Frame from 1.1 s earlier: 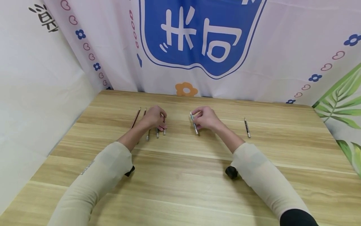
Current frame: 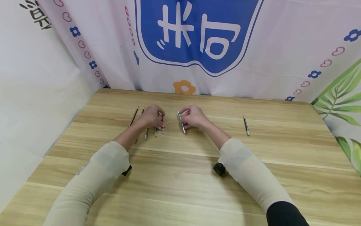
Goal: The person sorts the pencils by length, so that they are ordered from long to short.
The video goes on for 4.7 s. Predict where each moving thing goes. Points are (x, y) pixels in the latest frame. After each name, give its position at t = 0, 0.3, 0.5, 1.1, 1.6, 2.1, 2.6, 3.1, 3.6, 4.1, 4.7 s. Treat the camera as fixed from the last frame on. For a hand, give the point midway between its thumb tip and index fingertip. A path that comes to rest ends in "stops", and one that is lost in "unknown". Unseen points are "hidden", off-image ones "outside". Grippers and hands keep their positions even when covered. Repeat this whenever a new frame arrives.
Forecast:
short teal pencil: (182, 122) (180, 122) (178, 122) (173, 121) (171, 122) stops
left hand: (160, 120) (160, 120) (160, 121) (160, 121) (160, 120) (160, 120) (161, 120) (160, 121) (160, 120) (161, 119) (167, 117)
right hand: (175, 117) (173, 117) (172, 117) (167, 117) (166, 117) (165, 117) (164, 117) (163, 118) (163, 119) (167, 120) (177, 121)

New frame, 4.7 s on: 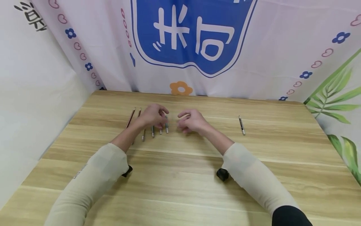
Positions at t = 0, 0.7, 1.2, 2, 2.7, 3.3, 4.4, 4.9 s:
short black pencil: (241, 126) (241, 126) (241, 126) (241, 126) (241, 125) (240, 125) (227, 124) (221, 124)
left hand: (164, 118) (180, 118) (169, 116) (165, 118) stops
right hand: (174, 121) (194, 120) (213, 118) (236, 115) (234, 121) (233, 121) (220, 118) (214, 118)

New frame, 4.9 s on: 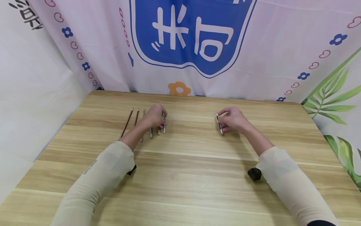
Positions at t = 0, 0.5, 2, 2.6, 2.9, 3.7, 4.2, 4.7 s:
short black pencil: (219, 124) (213, 124) (192, 124) (183, 123) (180, 123) (176, 122) (175, 122) (172, 122)
right hand: (212, 119) (207, 119) (184, 119) (176, 118) (174, 118) (170, 117) stops

